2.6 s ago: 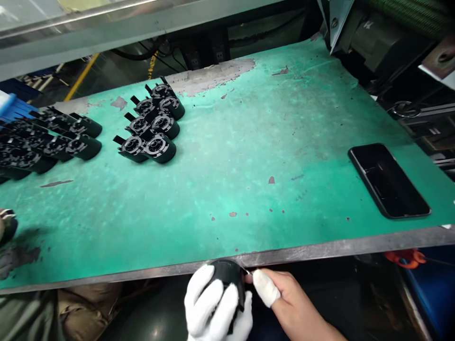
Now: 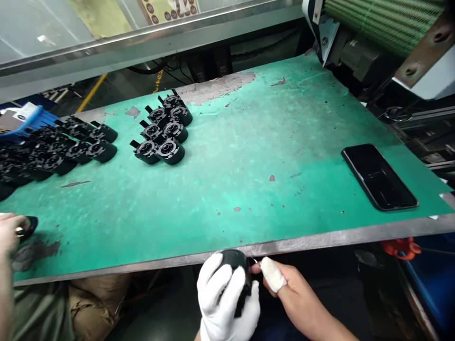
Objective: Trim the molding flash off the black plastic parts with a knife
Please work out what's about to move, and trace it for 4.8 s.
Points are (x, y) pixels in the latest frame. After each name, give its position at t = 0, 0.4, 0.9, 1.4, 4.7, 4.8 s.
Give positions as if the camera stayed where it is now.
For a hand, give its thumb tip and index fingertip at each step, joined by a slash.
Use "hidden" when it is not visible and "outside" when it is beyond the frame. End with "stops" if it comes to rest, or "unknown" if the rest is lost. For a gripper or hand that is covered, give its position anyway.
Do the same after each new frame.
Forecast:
round black plastic part: (233, 274) (236, 270) (237, 272) (244, 272) (148, 166) (148, 166)
small trimming knife: (259, 264) (256, 264) (273, 262) (287, 224) (271, 147) (270, 147)
left hand: (242, 278)/(242, 276) (245, 274)/(242, 275) (246, 276)/(246, 276) (255, 276)/(256, 278) unknown
right hand: (262, 265)/(256, 285) (260, 267)/(264, 286) (274, 268)/(262, 275) (286, 237)/(272, 227) (273, 156)/(275, 150) (274, 156)/(274, 149)

